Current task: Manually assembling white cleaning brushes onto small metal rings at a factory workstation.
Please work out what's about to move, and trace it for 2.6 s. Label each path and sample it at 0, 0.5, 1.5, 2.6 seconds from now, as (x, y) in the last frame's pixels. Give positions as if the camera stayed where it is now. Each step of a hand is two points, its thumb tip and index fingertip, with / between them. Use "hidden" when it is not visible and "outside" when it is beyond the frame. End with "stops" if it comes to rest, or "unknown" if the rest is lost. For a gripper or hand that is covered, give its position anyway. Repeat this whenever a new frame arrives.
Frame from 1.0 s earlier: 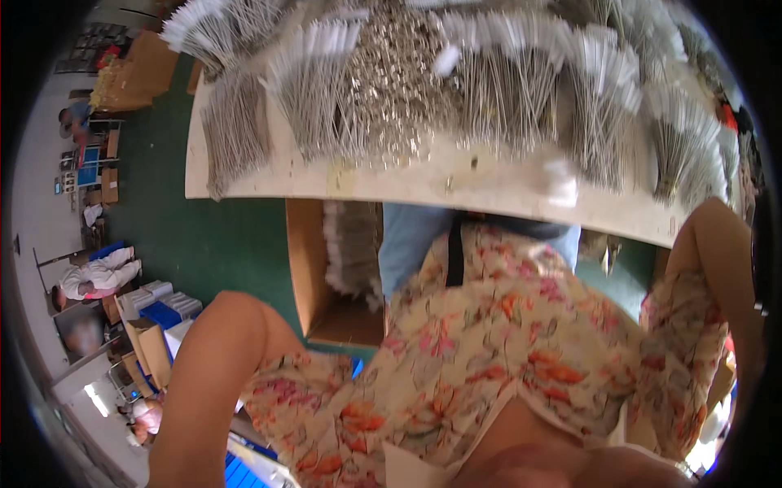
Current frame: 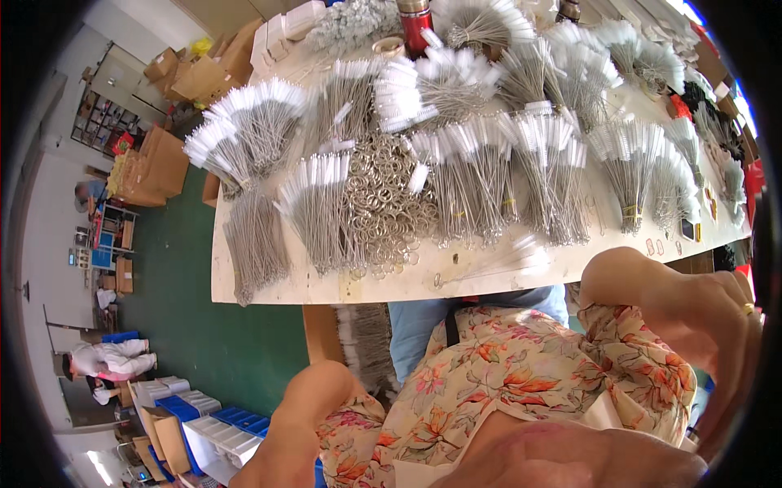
left hand: outside (302, 353)/(321, 332) (234, 231)/(230, 232) (273, 198)/(270, 186)

